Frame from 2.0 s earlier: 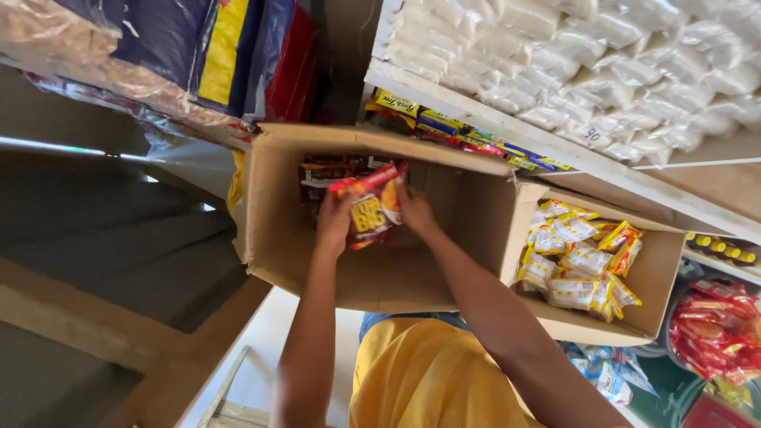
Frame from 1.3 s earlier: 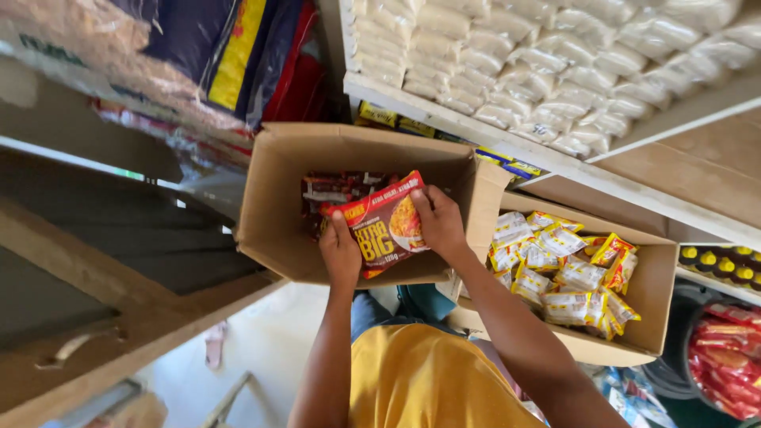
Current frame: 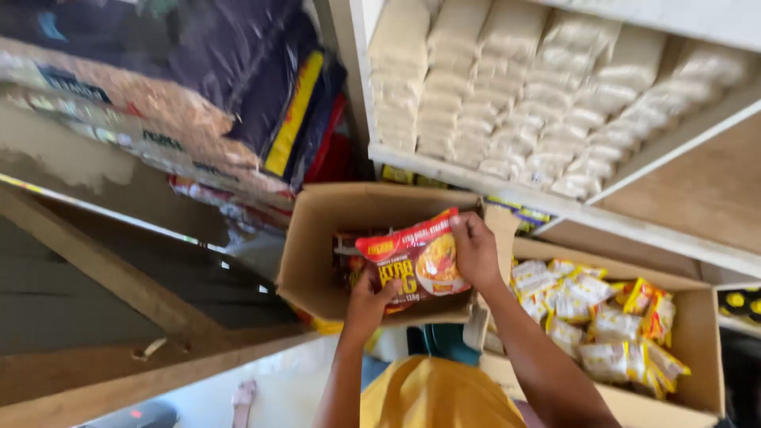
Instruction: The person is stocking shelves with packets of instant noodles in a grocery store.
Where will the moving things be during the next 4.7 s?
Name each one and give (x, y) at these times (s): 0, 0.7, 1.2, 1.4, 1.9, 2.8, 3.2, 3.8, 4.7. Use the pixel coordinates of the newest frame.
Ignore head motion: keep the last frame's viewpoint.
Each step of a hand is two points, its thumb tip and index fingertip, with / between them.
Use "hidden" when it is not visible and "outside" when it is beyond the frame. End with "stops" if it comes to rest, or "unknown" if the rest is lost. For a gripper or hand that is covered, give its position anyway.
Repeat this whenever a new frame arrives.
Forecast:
red and maroon Xtra Big noodle packet: (416, 260) (395, 252) (390, 205) (395, 182) (407, 90) hidden hidden hidden hidden
left hand: (399, 277)/(392, 260) (338, 233)/(359, 225) (368, 227)/(370, 215) (371, 206)/(372, 191) (376, 142)/(375, 102) outside unknown
right hand: (456, 215)/(451, 221) (425, 229)/(415, 238) (427, 239)/(434, 212) (419, 229)/(420, 202) (447, 158)/(449, 125) outside unknown

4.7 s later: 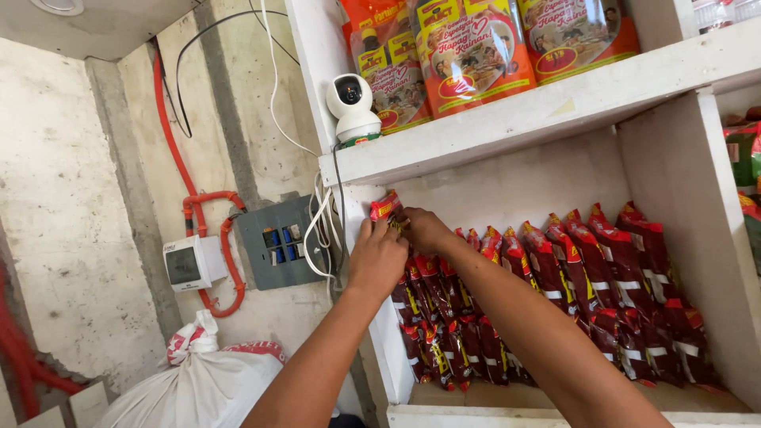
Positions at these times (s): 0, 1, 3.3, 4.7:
left hand: (394, 248)/(394, 248) (389, 255)/(389, 246) outside outside
right hand: (401, 235)/(398, 219) (401, 229)/(397, 215) outside outside

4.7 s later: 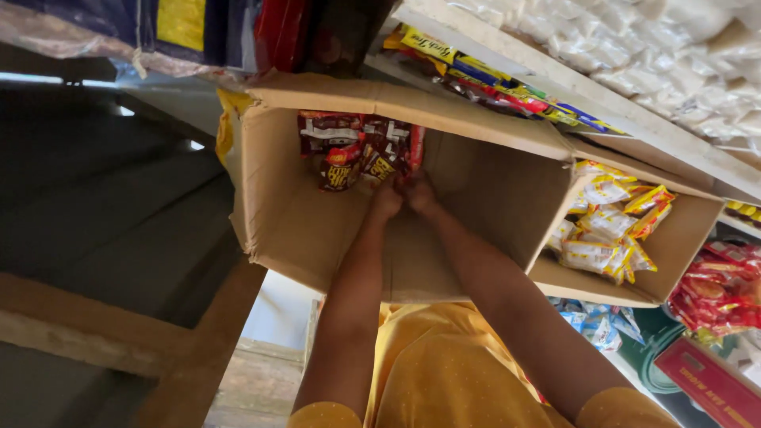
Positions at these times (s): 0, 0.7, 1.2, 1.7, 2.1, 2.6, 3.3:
red and maroon Xtra Big noodle packet: (398, 178) (387, 196) (368, 230) (393, 251) (402, 263) (419, 274) (402, 269)
left hand: (398, 187)/(400, 172) (378, 190)/(373, 173) (362, 236)/(348, 205) (344, 248)/(354, 229) (335, 259)/(342, 247) (391, 280)/(386, 255) (366, 284)/(362, 250)
right hand: (400, 183)/(399, 182) (386, 185)/(389, 181) (430, 190)/(426, 177) (458, 223)/(464, 218) (460, 228)/(454, 223) (471, 232)/(466, 232) (451, 268)/(443, 243)

